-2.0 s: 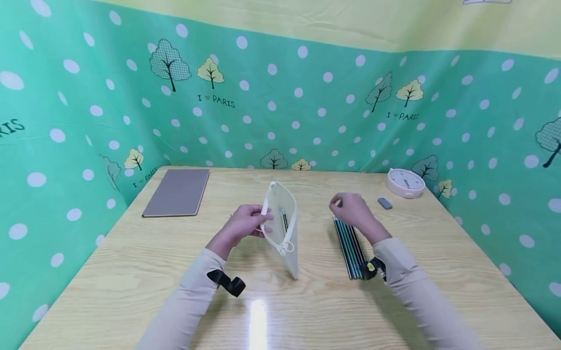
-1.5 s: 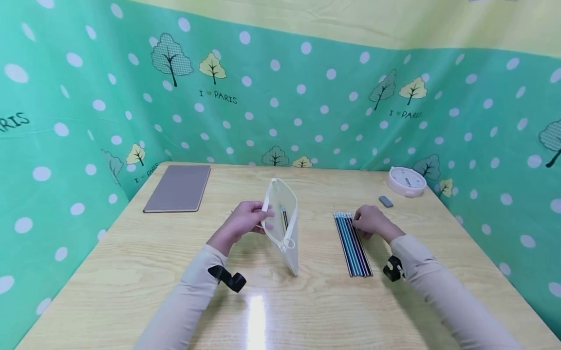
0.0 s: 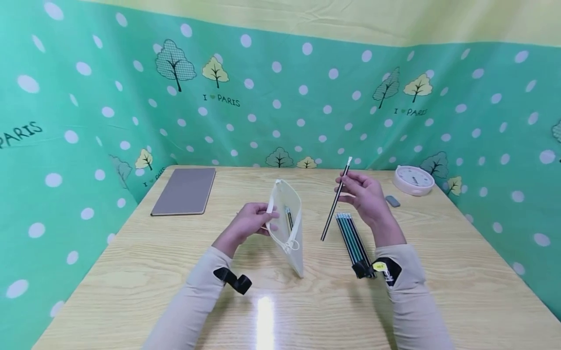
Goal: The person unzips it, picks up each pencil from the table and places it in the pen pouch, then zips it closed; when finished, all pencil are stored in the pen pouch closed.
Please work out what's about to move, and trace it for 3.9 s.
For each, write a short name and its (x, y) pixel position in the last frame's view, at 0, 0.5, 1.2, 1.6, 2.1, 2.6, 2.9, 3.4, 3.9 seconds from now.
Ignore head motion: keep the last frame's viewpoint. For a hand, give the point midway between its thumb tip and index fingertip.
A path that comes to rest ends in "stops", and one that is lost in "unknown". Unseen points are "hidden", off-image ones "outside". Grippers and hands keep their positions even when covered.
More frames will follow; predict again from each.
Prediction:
black pencil: (337, 198) (330, 188) (303, 205) (303, 205) (298, 209) (300, 212) (295, 213) (289, 224) (289, 223)
right hand: (340, 176) (341, 171) (304, 185) (302, 187) (293, 199) (294, 203) (294, 204) (301, 197) (310, 194)

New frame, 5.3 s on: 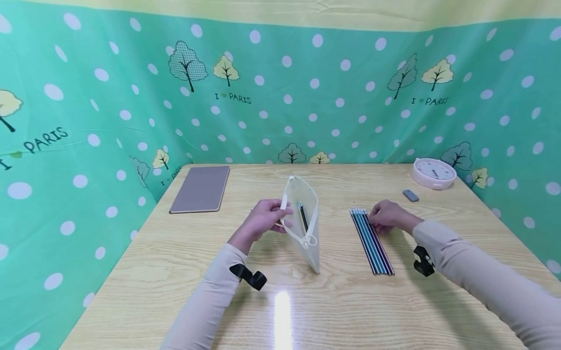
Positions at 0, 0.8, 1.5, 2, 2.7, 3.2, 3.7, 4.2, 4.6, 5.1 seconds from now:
red pencil: (379, 241) (368, 221) (346, 194) (336, 192) (333, 188) (328, 193) (321, 199) (316, 203) (314, 204) (310, 211)
right hand: (369, 225) (361, 198) (350, 169) (343, 165) (345, 164) (330, 170) (316, 177) (307, 184) (305, 191) (300, 203)

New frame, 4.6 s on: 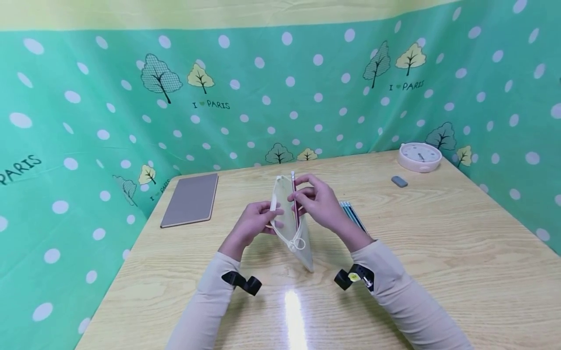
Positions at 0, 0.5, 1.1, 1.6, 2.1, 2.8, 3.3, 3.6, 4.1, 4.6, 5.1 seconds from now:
red pencil: (295, 202) (293, 209) (294, 210) (295, 209) (293, 208) (294, 216) stops
dark blue pencil: (364, 232) (364, 232) (364, 232) (364, 232) (364, 232) (364, 232) (364, 232) (364, 232) (364, 232) (368, 232) (338, 188)
right hand: (290, 190) (287, 202) (289, 206) (289, 206) (290, 203) (295, 195) (317, 182) (340, 198) (353, 215) (354, 214) (337, 162)

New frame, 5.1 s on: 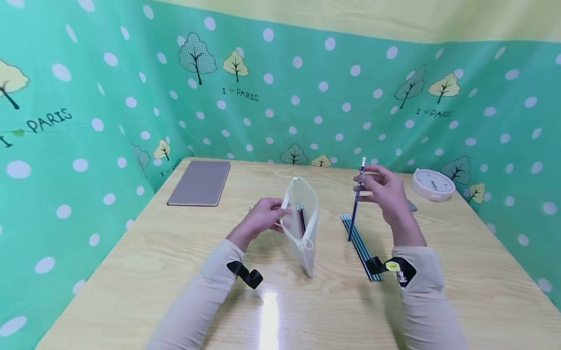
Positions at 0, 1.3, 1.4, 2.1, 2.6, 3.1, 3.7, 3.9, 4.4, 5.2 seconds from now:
dark blue pencil: (357, 199) (332, 189) (323, 196) (310, 202) (311, 205) (311, 207) (310, 207) (307, 209) (304, 219) (302, 219)
right hand: (358, 173) (346, 169) (333, 173) (306, 190) (305, 194) (305, 200) (305, 200) (307, 200) (324, 187) (354, 228)

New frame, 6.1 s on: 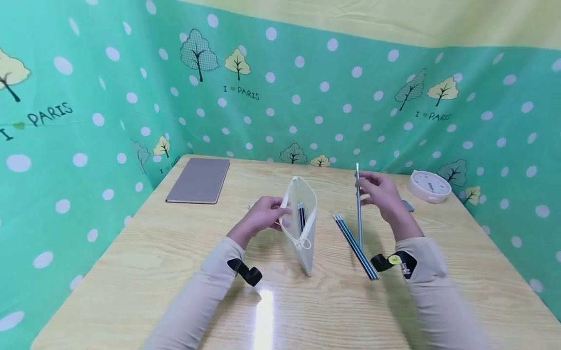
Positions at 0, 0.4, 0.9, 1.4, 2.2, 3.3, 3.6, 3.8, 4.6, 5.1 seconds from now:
teal pencil: (359, 207) (353, 184) (340, 180) (333, 188) (316, 200) (313, 205) (305, 216) (303, 217) stops
right hand: (354, 178) (359, 161) (352, 165) (338, 170) (310, 186) (302, 202) (308, 196) (321, 190) (350, 226) (348, 229)

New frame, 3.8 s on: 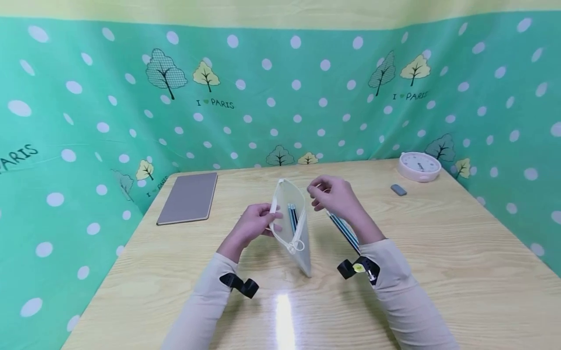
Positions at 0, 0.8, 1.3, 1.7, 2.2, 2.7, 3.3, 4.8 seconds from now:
teal pencil: (353, 239) (353, 239) (354, 237) (355, 219) (332, 182) (325, 177) (304, 189) (289, 211)
right hand: (307, 189) (345, 219) (343, 223) (347, 197) (339, 161) (335, 157) (305, 174) (283, 213)

